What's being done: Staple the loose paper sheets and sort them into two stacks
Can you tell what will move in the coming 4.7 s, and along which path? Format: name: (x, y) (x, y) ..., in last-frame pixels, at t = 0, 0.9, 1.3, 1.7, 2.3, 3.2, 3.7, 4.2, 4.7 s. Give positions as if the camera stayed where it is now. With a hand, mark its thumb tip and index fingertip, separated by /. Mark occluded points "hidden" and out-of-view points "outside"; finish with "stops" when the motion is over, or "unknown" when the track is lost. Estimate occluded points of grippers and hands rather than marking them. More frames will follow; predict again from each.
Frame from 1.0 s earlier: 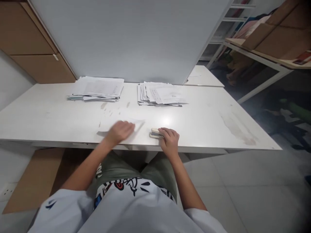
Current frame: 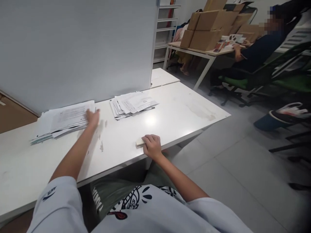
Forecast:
printed paper sheets with heading: (141, 102) (136, 105) (108, 155) (107, 158) (105, 159) (119, 159) (120, 155) (119, 159) (128, 154)
right hand: (146, 143)/(141, 138) (146, 144)/(141, 138) (148, 146)/(143, 140) (151, 148)/(146, 139) (150, 148)/(146, 140) (150, 149)/(144, 142) (150, 148)/(143, 140) (151, 148)/(144, 141) (153, 147)/(144, 142)

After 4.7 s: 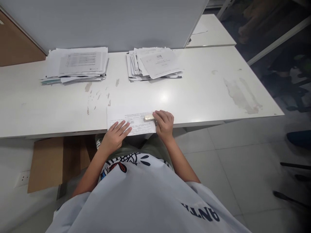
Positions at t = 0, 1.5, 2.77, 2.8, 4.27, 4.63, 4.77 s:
printed paper sheets with heading: (131, 120) (78, 64) stops
paper sheets with black edge marks: (161, 63) (161, 63) (119, 113) (119, 114) hidden (115, 113) (117, 113)
right hand: (160, 121)/(152, 113) (153, 120)/(149, 111) (155, 120)/(152, 112) stops

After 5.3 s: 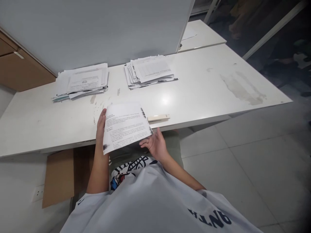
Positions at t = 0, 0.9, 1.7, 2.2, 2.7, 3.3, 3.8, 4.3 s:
cream stapler: (158, 118) (158, 118) (158, 118) (159, 119) (157, 116) (159, 119) (166, 112) (166, 112)
paper sheets with black edge marks: (126, 127) (136, 126) (135, 126) (133, 125) (130, 123) (129, 126) (90, 89) (77, 78)
left hand: (105, 114)/(109, 110) (116, 114)/(119, 111) (145, 138)/(148, 126) (139, 137)/(145, 124) (138, 135)/(144, 124) (128, 136)/(140, 127) (81, 97)/(87, 90) (111, 83)/(109, 76)
right hand: (156, 126)/(141, 130) (156, 129)/(154, 140) (144, 101)/(147, 87) (132, 109)/(135, 103) (131, 110)/(132, 104) (138, 108)/(138, 106) (145, 108)/(145, 107) (142, 102)/(143, 103)

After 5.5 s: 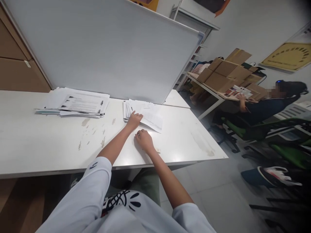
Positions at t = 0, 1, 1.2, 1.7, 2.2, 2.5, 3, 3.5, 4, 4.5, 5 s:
paper sheets with printed table: (150, 120) (152, 125) (150, 122) (151, 123) (113, 133) (105, 156) (115, 156) (116, 153) (114, 179) (111, 158) (110, 145)
left hand: (137, 120)/(144, 116) (139, 120)/(143, 121) (136, 119)/(142, 115) (136, 119)/(142, 114) (101, 134)/(100, 128) (85, 154)/(83, 151) (86, 171)/(97, 154) (100, 169)/(102, 152) (92, 181)/(93, 180) (83, 167)/(81, 165) (91, 154)/(86, 149)
right hand: (138, 134)/(137, 136) (137, 134)/(137, 135) (136, 133)/(137, 134) (136, 133)/(137, 134) (139, 135)/(138, 134) (134, 136)/(131, 138) (131, 154)/(132, 144) (131, 168)/(132, 156) (139, 185)/(134, 185) (129, 165)/(125, 168) (135, 155)/(132, 153)

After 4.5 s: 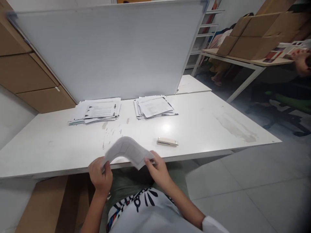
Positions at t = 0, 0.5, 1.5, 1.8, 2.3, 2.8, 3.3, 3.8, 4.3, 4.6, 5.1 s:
paper sheets with printed table: (128, 151) (126, 140) (144, 146) (149, 147) (151, 145) (149, 150) (99, 115) (104, 106) stops
printed form sheets with dark corner: (155, 107) (155, 107) (155, 107) (155, 107) (155, 107) (155, 107) (155, 107) (155, 107) (161, 106) (165, 109) (148, 125)
left hand: (107, 161)/(106, 159) (112, 150)/(108, 146) (128, 143)/(121, 133) (135, 142)/(128, 132) (135, 143)/(131, 134) (135, 145)/(133, 136) (84, 113)/(81, 108) (111, 101)/(106, 97) (149, 115)/(156, 112) (151, 117)/(158, 116) (132, 136)/(141, 131)
right hand: (145, 157)/(142, 160) (150, 148)/(148, 146) (164, 150)/(165, 145) (185, 149)/(185, 147) (150, 125)/(153, 119) (147, 132)/(149, 127) (180, 124)/(180, 121) (178, 123)/(180, 119) unknown

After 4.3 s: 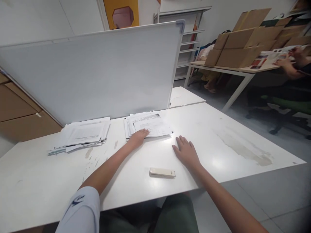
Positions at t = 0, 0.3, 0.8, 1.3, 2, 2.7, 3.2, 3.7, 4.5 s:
printed form sheets with dark corner: (153, 127) (157, 132) (136, 157) (125, 178) (130, 174) (136, 184) (136, 181) (138, 179) (142, 181)
left hand: (141, 137)/(150, 133) (144, 141)/(151, 138) (119, 170)/(130, 163) (104, 201)/(112, 181) (122, 196)/(121, 179) (141, 212)/(140, 189) (162, 205)/(163, 196) (165, 203)/(168, 196) (172, 211)/(170, 202)

